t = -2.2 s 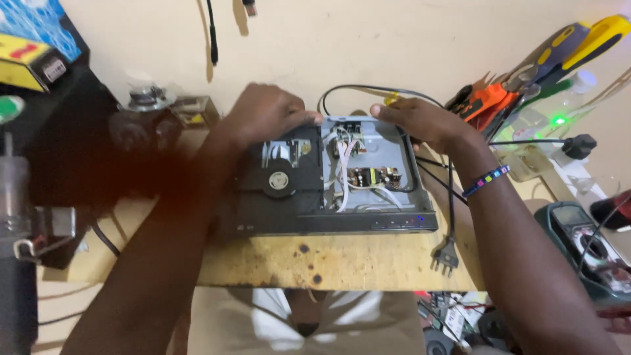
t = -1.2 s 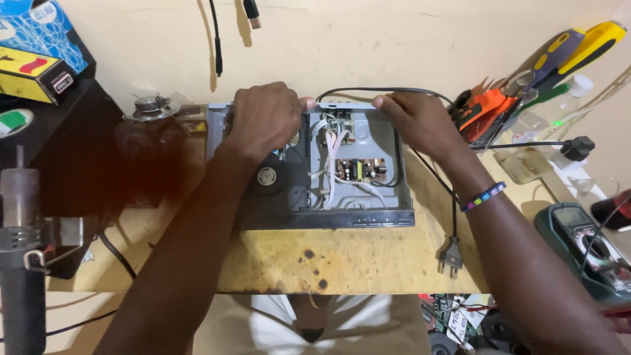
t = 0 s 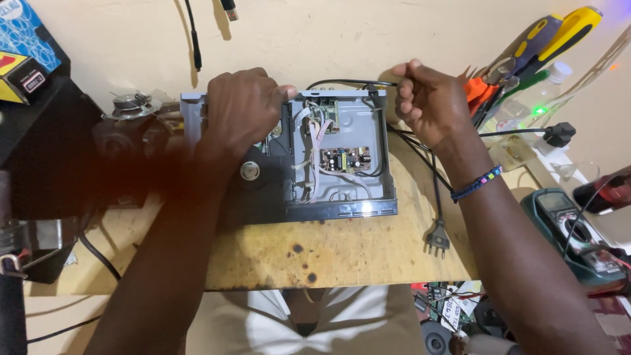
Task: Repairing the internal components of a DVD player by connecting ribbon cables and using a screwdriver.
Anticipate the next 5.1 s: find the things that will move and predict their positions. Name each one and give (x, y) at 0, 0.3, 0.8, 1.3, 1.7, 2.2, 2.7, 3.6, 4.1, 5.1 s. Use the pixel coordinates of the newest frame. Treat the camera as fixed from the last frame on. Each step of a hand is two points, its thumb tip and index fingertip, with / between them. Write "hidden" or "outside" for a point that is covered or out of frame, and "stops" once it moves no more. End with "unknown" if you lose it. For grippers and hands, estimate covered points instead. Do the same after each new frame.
black power cord with plug: (428, 145) (427, 148) (425, 149) (408, 133) stops
left hand: (295, 83)/(261, 115) (295, 84)/(265, 112) (291, 81)/(257, 113) (287, 83)/(255, 115) (288, 83)/(254, 114) (288, 84)/(251, 113) (289, 84)/(250, 112) (290, 88)/(254, 111) (290, 87)/(253, 113) (280, 89)/(260, 116)
right hand: (414, 63)/(397, 72) (399, 77)/(388, 85) (373, 112)/(379, 93) (362, 168)/(361, 168) (357, 155)/(358, 158) (332, 160)/(336, 154) (317, 169)/(319, 168) (322, 143)/(313, 148) (342, 176)/(334, 149) (354, 179)/(356, 171)

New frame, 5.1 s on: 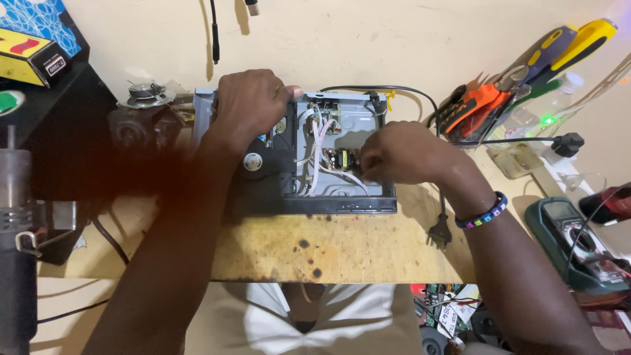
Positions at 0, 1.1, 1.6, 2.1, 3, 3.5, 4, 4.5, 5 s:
open DVD player: (294, 152) (294, 154) (303, 160) (309, 168) (312, 168) (315, 174) (316, 167) stops
black power cord with plug: (438, 130) (438, 144) (437, 152) stops
red-handled screwdriver: hidden hidden hidden (180, 183) (142, 87) (404, 12) (436, 51) (433, 79) (433, 83)
left hand: (294, 86)/(272, 112) (293, 85)/(275, 111) (295, 98)/(286, 106) (307, 107)/(295, 116) (311, 99)/(299, 111) (316, 108)/(294, 130) (328, 105)/(326, 117) (365, 187)/(361, 165) (360, 183)/(355, 158)
right hand: (363, 178)/(365, 171) (404, 109)/(393, 111) (410, 98)/(413, 101) (241, 115)/(238, 111) (154, 102)/(134, 81) outside (418, 43)/outside (416, 67)/(444, 27) (413, 69)/(443, 31)

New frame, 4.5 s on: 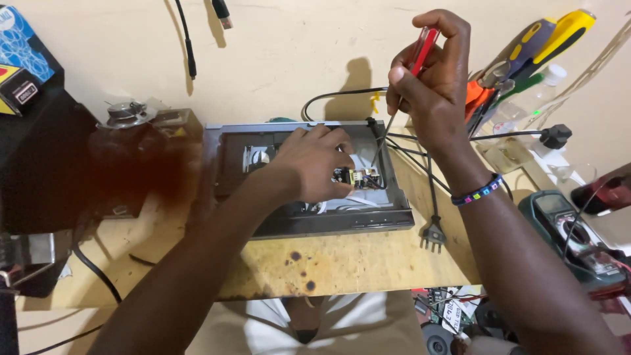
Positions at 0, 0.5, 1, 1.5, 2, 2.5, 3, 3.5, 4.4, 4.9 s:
red-handled screwdriver: (409, 81) (408, 85) (408, 87) (385, 87) (388, 84) (387, 85) (383, 90) (393, 87) (381, 86) (378, 91)
left hand: (353, 191)/(350, 169) (348, 187)/(343, 162) (349, 185)/(348, 161) (351, 184)/(348, 161) (348, 183)/(345, 162) (349, 182)/(347, 160) (350, 163)/(347, 160) (343, 135)/(347, 139) (380, 107)/(383, 116) (390, 109)/(380, 117)
right hand: (393, 68)/(417, 27) (389, 71)/(416, 31) (394, 95)/(415, 51) (399, 17)/(395, 54) (394, 18)/(385, 39) (408, 16)/(384, 44) (393, 35)/(373, 18) (394, 37)/(401, 33) (381, 50)/(374, 15) (371, 56)/(371, 31)

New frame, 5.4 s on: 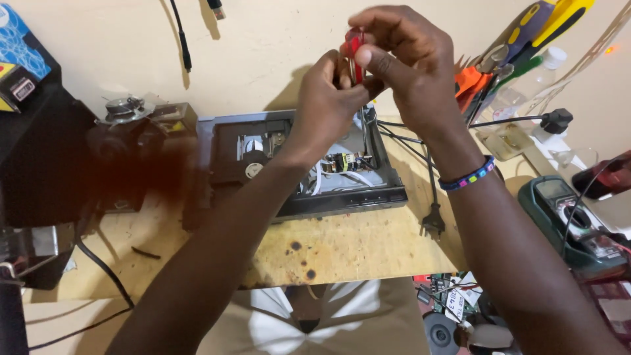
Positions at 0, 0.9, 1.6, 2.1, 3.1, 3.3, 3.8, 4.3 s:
red-handled screwdriver: (358, 84) (360, 81) (369, 77) (379, 72) (380, 69) (393, 66) (385, 71) (393, 67)
left hand: (366, 88)/(347, 84) (374, 83)/(348, 77) (377, 86)/(384, 65) (368, 100)/(369, 88) (345, 147)/(358, 152) stops
right hand: (355, 52)/(356, 24) (374, 44)/(347, 32) (387, 43)/(364, 17) (379, 41)/(374, 13) (387, 39)/outside (373, 40)/(390, 15) (375, 55)/outside (377, 58)/outside

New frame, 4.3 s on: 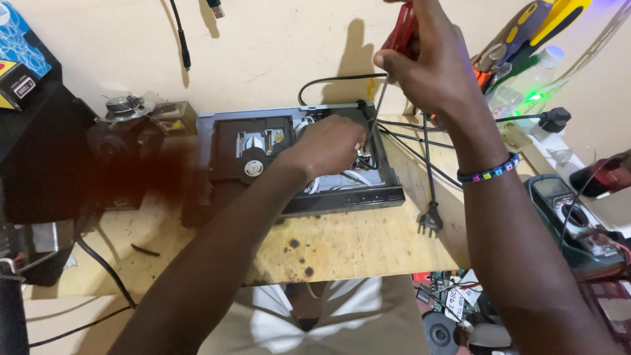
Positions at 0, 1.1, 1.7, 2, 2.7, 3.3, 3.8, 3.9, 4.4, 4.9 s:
red-handled screwdriver: (391, 65) (364, 89) (354, 95) (351, 97) (325, 101) (312, 100) (326, 87) (327, 85) (332, 103) (327, 104)
left hand: (344, 145)/(355, 152) (321, 163)/(327, 166) (295, 142)/(316, 169) (293, 137)/(314, 168) (304, 139)/(314, 162) (318, 146)/(315, 131) (334, 95)/(336, 93) (331, 89)/(334, 82) (333, 109)/(343, 104) (313, 103)/(335, 87)
right hand: (376, 56)/outside (349, 71)/(355, 26) (338, 83)/(343, 40) (337, 84)/(336, 45) (330, 95)/(323, 66) (297, 27)/(299, 68) (316, 18)/(317, 35) (315, 10)/(321, 28) (337, 51)/(341, 43) (316, 35)/(315, 45)

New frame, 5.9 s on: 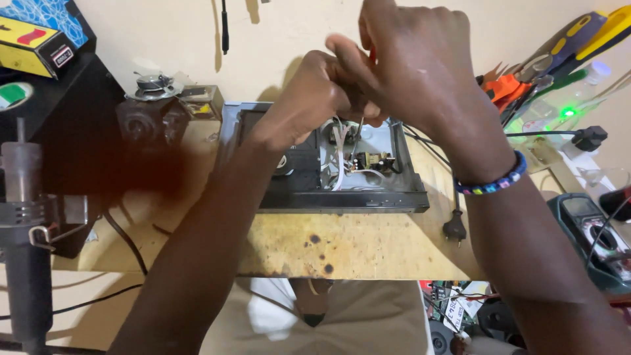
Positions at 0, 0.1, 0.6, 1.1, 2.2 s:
left hand: (357, 113)/(372, 109) (363, 102)/(376, 98) (371, 107)/(389, 111) (391, 110)/(389, 105) (375, 112)/(385, 96)
right hand: (331, 38)/(375, 37) (341, 48)/(379, 46) (353, 82)/(359, 85) (358, 53)/(373, 58) (374, 66)/(346, 59)

